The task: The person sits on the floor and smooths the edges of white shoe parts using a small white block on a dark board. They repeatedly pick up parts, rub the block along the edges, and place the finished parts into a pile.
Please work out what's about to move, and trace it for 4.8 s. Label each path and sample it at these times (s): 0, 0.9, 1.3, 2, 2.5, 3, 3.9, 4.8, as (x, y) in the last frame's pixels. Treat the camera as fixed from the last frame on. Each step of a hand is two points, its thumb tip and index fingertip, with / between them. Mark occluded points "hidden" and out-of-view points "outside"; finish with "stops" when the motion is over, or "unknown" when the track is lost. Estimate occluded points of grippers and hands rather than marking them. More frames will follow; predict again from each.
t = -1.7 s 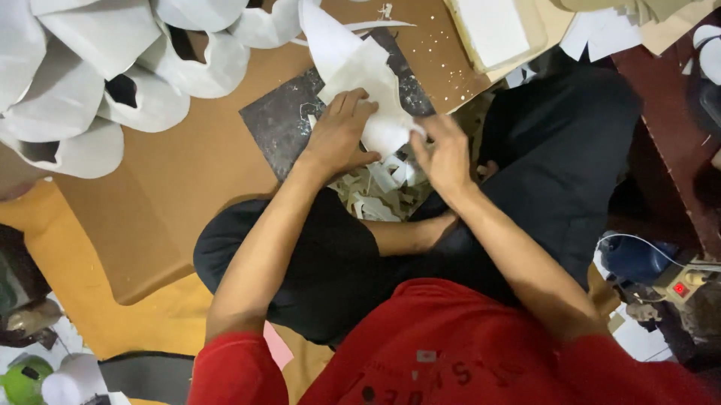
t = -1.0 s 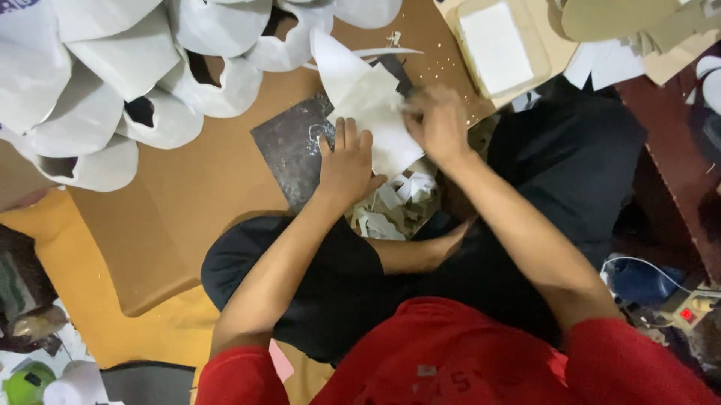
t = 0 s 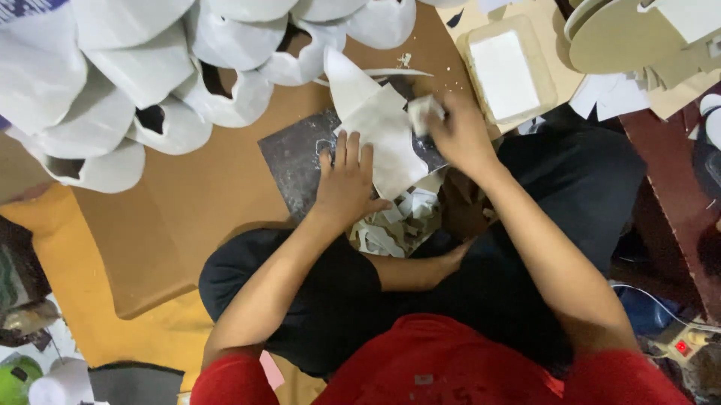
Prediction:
small white block: (422, 114) (432, 173) (440, 162) (392, 147) (409, 142) (388, 153) (419, 135) (427, 131)
left hand: (386, 205)/(366, 148) (385, 199)/(390, 167) (386, 197)/(389, 164) (378, 160)/(375, 151) (379, 161)/(376, 155) (372, 153)/(371, 157) (368, 153)/(375, 152) (371, 148)/(362, 141)
right hand: (427, 123)/(432, 113) (428, 182)/(429, 174) (443, 167)/(447, 160) (393, 156)/(390, 143) (399, 153)/(400, 143) (393, 157)/(388, 147) (409, 143)/(408, 132) (420, 139)/(425, 130)

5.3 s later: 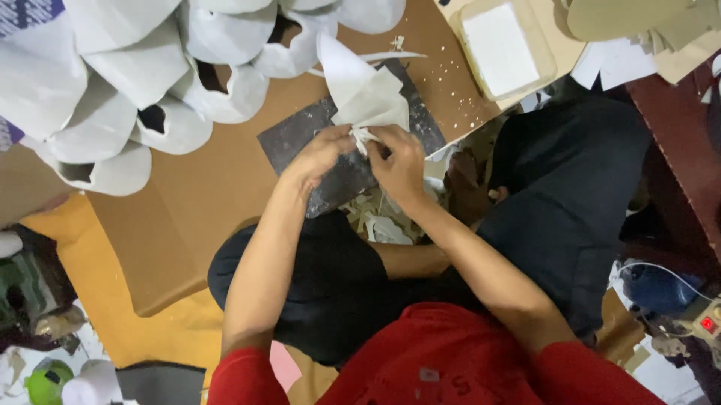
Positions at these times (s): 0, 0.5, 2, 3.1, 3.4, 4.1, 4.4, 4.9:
white shoe upper piece: (367, 97) (359, 108) (369, 144) (360, 139) (356, 144) (366, 138) stops
small white block: (363, 137) (416, 131) (489, 49) (345, 129) (349, 132) (398, 129) (363, 134) (363, 113)
left hand: (357, 140)/(362, 131) (325, 127)/(340, 114) (375, 149)/(377, 111) (345, 170)/(326, 102) (346, 174)/(327, 104) stops
right hand: (367, 143)/(366, 132) (416, 136)/(423, 126) (499, 50)/(503, 45) (350, 131)/(349, 121) (349, 136)/(351, 127) (393, 138)/(400, 133) (366, 135)/(370, 126) (365, 112)/(367, 104)

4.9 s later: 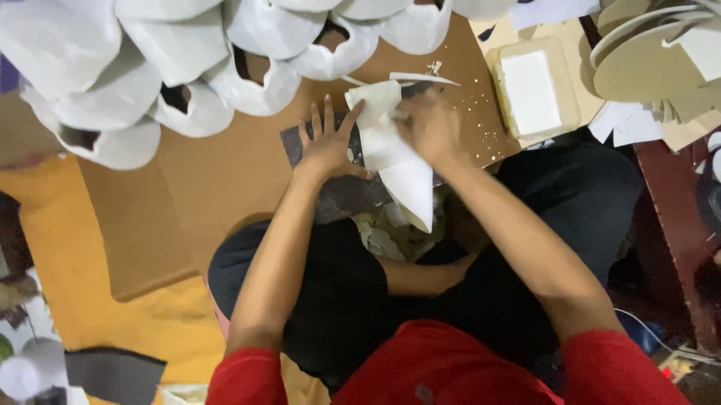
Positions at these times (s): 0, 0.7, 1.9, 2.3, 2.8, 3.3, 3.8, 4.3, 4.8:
small white block: (397, 117) (360, 128) (381, 146) (372, 141) (350, 151) (359, 90) (402, 84) (424, 102) (415, 128)
left hand: (365, 177)/(358, 100) (366, 177)/(356, 97) (369, 166)/(358, 102) (369, 172)/(356, 101) (356, 172)/(342, 99) stops
right hand: (400, 117)/(403, 110) (363, 133)/(362, 125) (387, 152)/(389, 143) (381, 148)/(382, 138) (356, 146)/(361, 144) (360, 93)/(362, 84) (398, 94)/(400, 85) (415, 116)/(419, 108) (410, 134)/(414, 125)

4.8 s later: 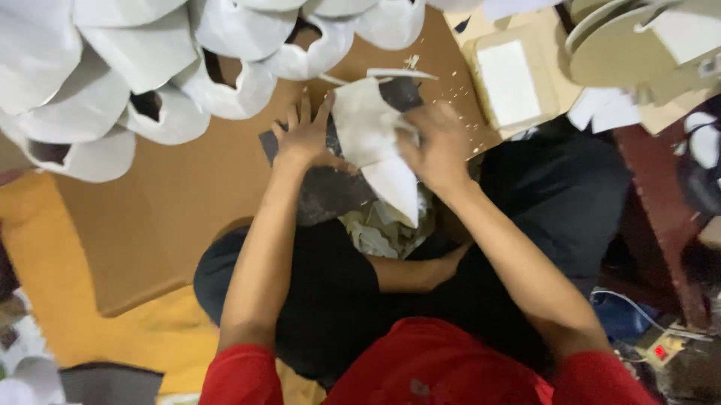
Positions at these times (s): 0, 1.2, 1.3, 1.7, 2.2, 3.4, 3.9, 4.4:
white shoe upper piece: (374, 141) (363, 141) (363, 140) (367, 133) (359, 158) hidden hidden outside
small white block: (403, 127) (372, 123) (368, 123) (387, 101) (411, 135) hidden hidden hidden
left hand: (354, 173)/(329, 94) (342, 137)/(329, 126) (336, 135)/(329, 124) (308, 108)/(316, 106) (320, 116)/(363, 101) (244, 76)/(248, 70) (291, 90)/(292, 82) (318, 104)/(319, 104)
right hand: (399, 133)/(402, 124) (371, 124)/(379, 117) (369, 121)/(375, 115) (384, 105)/(389, 107) (416, 144)/(399, 124) unknown

